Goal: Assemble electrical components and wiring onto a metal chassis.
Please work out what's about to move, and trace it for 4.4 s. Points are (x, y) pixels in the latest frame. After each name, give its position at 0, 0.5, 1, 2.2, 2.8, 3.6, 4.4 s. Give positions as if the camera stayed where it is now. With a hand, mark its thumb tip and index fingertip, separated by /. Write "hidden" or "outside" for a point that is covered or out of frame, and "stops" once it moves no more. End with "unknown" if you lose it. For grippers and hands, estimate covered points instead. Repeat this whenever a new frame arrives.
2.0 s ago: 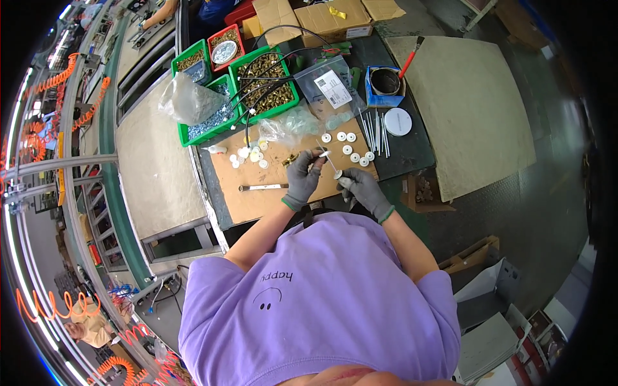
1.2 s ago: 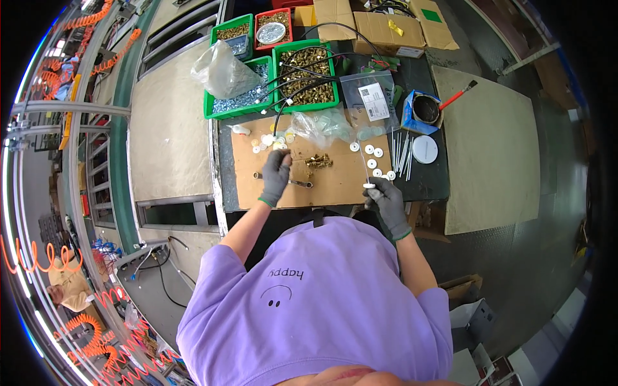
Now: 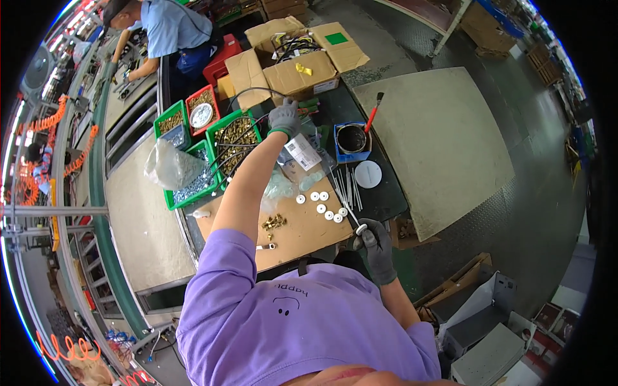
long metal bolt with white ceramic cap: (352, 216) (341, 203) (321, 180) (310, 217) hidden hidden hidden
green tubular resistor with wires: (307, 104) (256, 85) (248, 137) (292, 203) (293, 218) (320, 246) (343, 223)
thin white washer: (361, 229) (351, 214) (337, 196) hidden hidden hidden hidden
left hand: (297, 114)/(293, 104) (252, 88)/(248, 87) (221, 132)/(226, 125) (283, 247)/(285, 230) (267, 216)/(265, 215) (301, 250)/(303, 247) (312, 200)/(311, 192)
right hand: (367, 229)/(360, 224) (356, 213)/(351, 210) (339, 198)/(335, 190) (326, 215)/(316, 203) (323, 220)/(305, 203) (325, 246)/(317, 244) (351, 223)/(346, 224)

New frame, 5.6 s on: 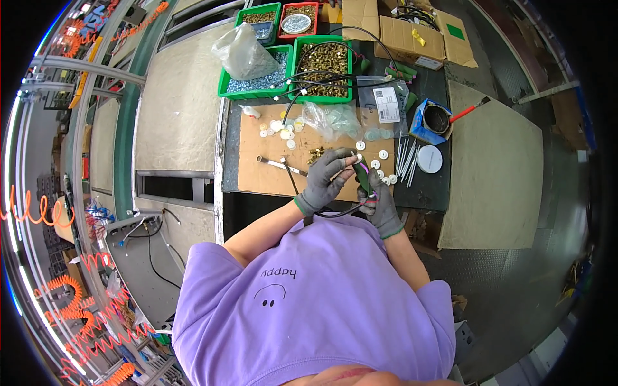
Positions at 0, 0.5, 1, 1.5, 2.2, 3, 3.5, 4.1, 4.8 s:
green tubular resistor with wires: (363, 176) (364, 183) (347, 176) (337, 168) (354, 181) (279, 229) (200, 266) (186, 288) (182, 302)
white ceramic ring cap: (357, 159) (356, 169) (336, 165) (327, 159) (345, 174) (255, 237) (181, 280) (171, 299) (168, 312)
thin translucent washer: hidden hidden hidden (316, 156) (341, 170) (266, 223) (194, 269) (183, 297) (179, 309)
grey metal chassis with fan: (147, 261) (147, 261) (147, 261) (147, 261) (147, 261) (147, 261) (147, 261) (147, 261) (156, 298)
left hand: (351, 170)/(354, 158) (291, 148)/(285, 143) (287, 141)/(287, 137) (317, 161)/(317, 151) (336, 180)/(335, 167) (259, 240)/(254, 227) (191, 296)/(177, 289) (175, 346)/(174, 343) (178, 322)/(177, 317)
right hand: (374, 171)/(363, 181) (377, 181)/(364, 180) (358, 173)/(352, 182) (346, 165)/(340, 175) (363, 175)/(356, 186) (279, 222)/(281, 228) (196, 263)/(207, 264) (184, 285)/(193, 285) (179, 298)/(188, 299)

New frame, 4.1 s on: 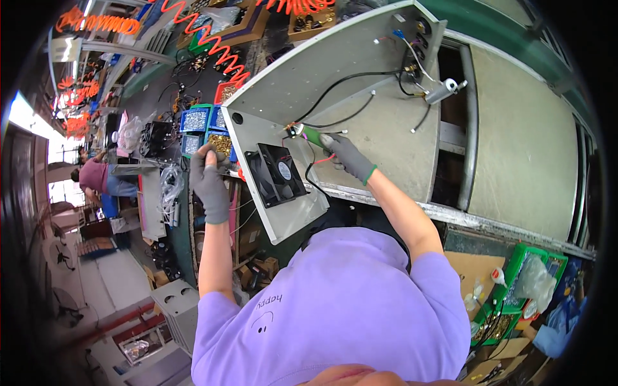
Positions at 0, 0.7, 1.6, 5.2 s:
green tubular resistor with wires: (314, 136) (284, 121) (273, 126) (271, 128)
white ceramic ring cap: (299, 129) (272, 114) (264, 112) (264, 111)
thin translucent washer: (297, 128) (271, 113) hidden hidden
grey metal chassis with fan: (314, 96) (300, 95) stops
left hand: (211, 153)/(213, 146) (246, 115)/(253, 108) (252, 109)/(259, 104) (250, 103)/(261, 97)
right hand: (322, 138)/(319, 143) (292, 118)/(292, 131) (285, 127)/(285, 138) (271, 115)/(276, 113)

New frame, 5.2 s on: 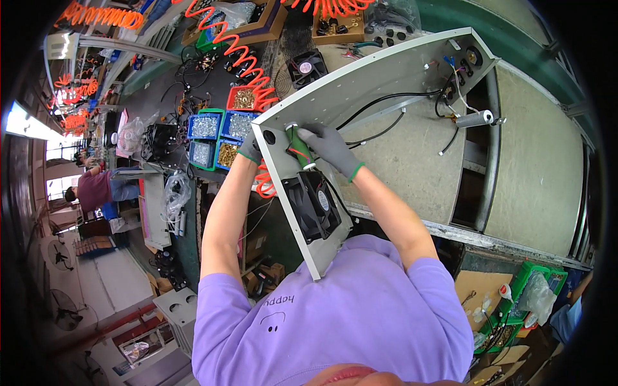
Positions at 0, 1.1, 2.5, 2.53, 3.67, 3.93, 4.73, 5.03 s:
green tubular resistor with wires: (298, 146) (299, 145) (312, 151) (312, 151) hidden hidden hidden hidden
grey metal chassis with fan: (333, 108) (330, 109) (331, 113) (330, 113) (348, 124) stops
left hand: (273, 115)/(285, 108) (273, 120)/(281, 112) (285, 114)/(292, 111) (286, 116)/(293, 113) (235, 131)/(234, 129) (246, 128)/(244, 126) (296, 120)/(302, 120) (299, 121)/(303, 120)
right hand: (300, 133)/(302, 128) (310, 164)/(305, 163) (320, 160)/(319, 156) (319, 160)/(319, 156) (331, 163)/(333, 158) (326, 163)/(328, 161) stops

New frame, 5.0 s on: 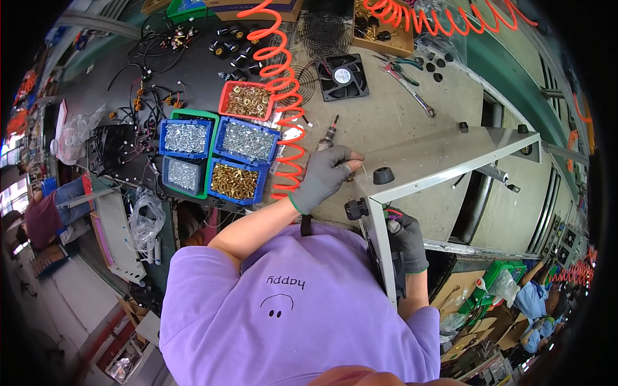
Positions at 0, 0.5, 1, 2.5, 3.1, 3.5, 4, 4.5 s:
grey metal chassis with fan: (413, 177) (414, 176) (412, 177) (378, 169) (379, 165) (380, 166) (384, 165) (402, 178)
left hand: (359, 163)/(359, 159) (359, 169)/(359, 164) (364, 168)/(365, 165) (344, 166)/(341, 155) (337, 163)/(343, 152) (344, 165)/(347, 155) (345, 163)/(353, 157) (357, 164)/(360, 163)
right hand: (390, 223)/(379, 212) (390, 222)/(380, 213) (390, 222)/(379, 212) (384, 225)/(373, 211) (385, 221)/(377, 210) (379, 222)/(375, 220) (378, 218)/(374, 219) (384, 217)/(377, 219)

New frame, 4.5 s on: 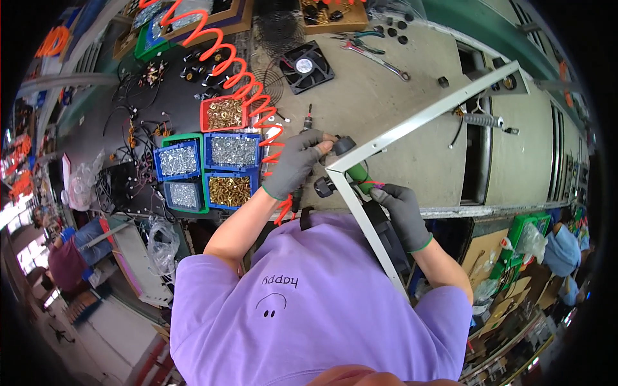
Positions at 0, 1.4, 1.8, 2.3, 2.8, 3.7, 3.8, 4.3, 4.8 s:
grey metal chassis with fan: (381, 147) hidden (398, 141) stops
left hand: (330, 145)/(335, 143) (337, 145)/(341, 143) (337, 146)/(342, 141) (333, 141)/(334, 125) (336, 143)/(338, 125) (338, 145)/(339, 128) (336, 147)/(340, 129) (339, 150)/(342, 144) (338, 144)/(338, 144)

